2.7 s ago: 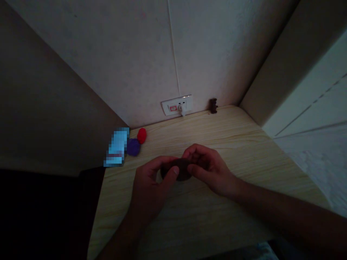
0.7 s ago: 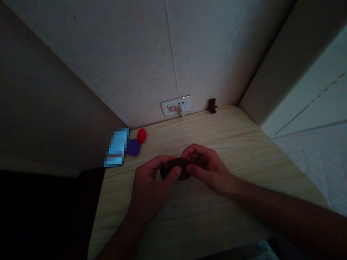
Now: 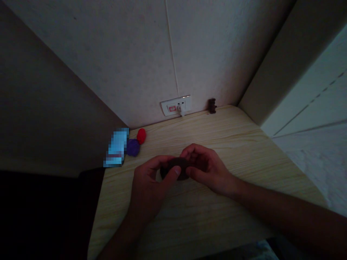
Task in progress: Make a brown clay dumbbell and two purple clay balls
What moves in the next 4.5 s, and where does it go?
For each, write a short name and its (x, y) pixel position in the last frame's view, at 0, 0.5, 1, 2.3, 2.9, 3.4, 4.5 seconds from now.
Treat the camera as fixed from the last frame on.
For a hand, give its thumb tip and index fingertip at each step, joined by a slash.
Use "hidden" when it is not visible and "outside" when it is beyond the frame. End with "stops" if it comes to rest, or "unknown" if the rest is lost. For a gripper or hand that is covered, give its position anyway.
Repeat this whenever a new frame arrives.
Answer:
brown clay disc: (178, 168) (179, 167) (179, 168) (180, 163) (181, 164) (180, 164) (181, 161)
right hand: (184, 174)/(183, 160) (182, 173)/(184, 162) (185, 173)/(183, 161) (182, 171)/(185, 158) (187, 166)/(186, 157) (182, 169)/(186, 159) (181, 168)/(188, 156)

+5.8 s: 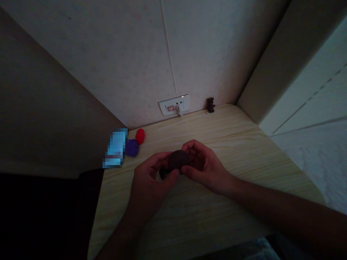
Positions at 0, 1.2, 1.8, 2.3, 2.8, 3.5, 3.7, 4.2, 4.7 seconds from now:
brown clay disc: (179, 160) (181, 162) (179, 159) (179, 162) (177, 160) (180, 158) (181, 158) (179, 159) (188, 148)
left hand: (179, 170)/(176, 155) (180, 169)/(177, 157) (178, 166)/(174, 155) (177, 166)/(174, 155) (177, 165)/(175, 153) (177, 166)/(175, 152) (177, 168)/(175, 153) (175, 166)/(173, 153) (167, 163)/(169, 152)
right hand: (178, 175)/(184, 155) (177, 170)/(185, 157) (177, 176)/(183, 154) (175, 180)/(182, 156) (182, 165)/(182, 155) (178, 173)/(177, 148) (179, 170)/(181, 151) (183, 165)/(180, 146) (191, 151)/(179, 141)

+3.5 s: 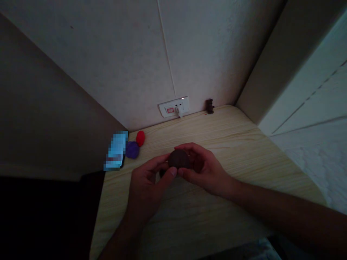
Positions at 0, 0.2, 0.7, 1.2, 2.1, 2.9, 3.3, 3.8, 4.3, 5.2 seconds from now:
brown clay disc: (179, 160) (180, 160) (178, 161) (187, 150) (176, 162) (168, 161) (149, 114) (146, 98) (134, 98) (143, 85)
left hand: (177, 167)/(174, 154) (177, 169)/(174, 155) (174, 168)/(173, 155) (167, 165)/(169, 154) (172, 164)/(172, 159) (142, 122)/(202, 128) (119, 34)/(191, 49) unknown
right hand: (177, 174)/(177, 150) (178, 172)/(180, 153) (182, 167)/(179, 147) (190, 153)/(179, 143) (174, 171)/(173, 167) (163, 164)/(163, 159) (150, 127)/(162, 39) (147, 110)/(140, 98) (147, 89)/(149, 56) (145, 86)/(160, 67)

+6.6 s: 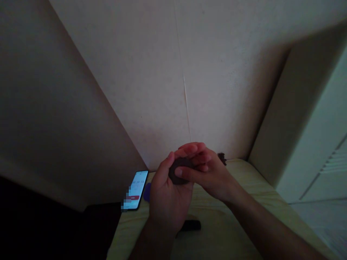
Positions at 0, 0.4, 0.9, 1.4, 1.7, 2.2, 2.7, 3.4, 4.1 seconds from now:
brown clay disc: (181, 170) (181, 171) (180, 172) (181, 173) (178, 171) (191, 160) (175, 173) (176, 174) (176, 175)
left hand: (174, 152)/(194, 147) (174, 153)/(192, 148) (174, 153)/(193, 150) (174, 152)/(195, 148) (173, 152)/(192, 150) (161, 146)/(187, 142) (157, 152)/(188, 157) stops
right hand: (175, 172)/(183, 159) (176, 173)/(180, 159) (175, 174)/(181, 158) (175, 175)/(181, 158) (183, 168)/(189, 143) (188, 160)/(193, 158) (170, 173)/(183, 164) (171, 177)/(181, 162) (172, 175)/(178, 162)

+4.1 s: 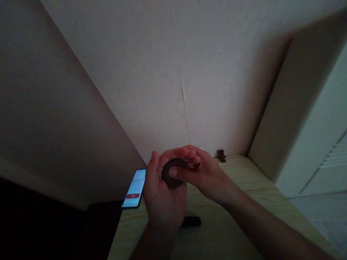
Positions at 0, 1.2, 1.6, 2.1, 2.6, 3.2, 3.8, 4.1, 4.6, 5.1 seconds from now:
brown clay disc: (173, 173) (171, 169) (172, 171) (172, 172) (169, 170) (171, 165) (172, 171) (172, 171) (172, 172) (169, 172)
left hand: (156, 151)/(185, 154) (153, 151)/(179, 149) (153, 148)/(181, 157) (155, 148)/(182, 157) (153, 147)/(176, 155) (146, 147)/(174, 138) (154, 149)/(183, 157) (153, 150)/(181, 156) (153, 150)/(181, 157) (150, 151)/(177, 155)
right hand: (170, 173)/(177, 160) (168, 168)/(180, 173) (167, 172)/(181, 162) (166, 174)/(178, 166) (167, 172)/(179, 167) (173, 163)/(181, 170) (165, 174)/(179, 166) (167, 172)/(177, 167) (166, 171)/(175, 167) (167, 174)/(175, 168)

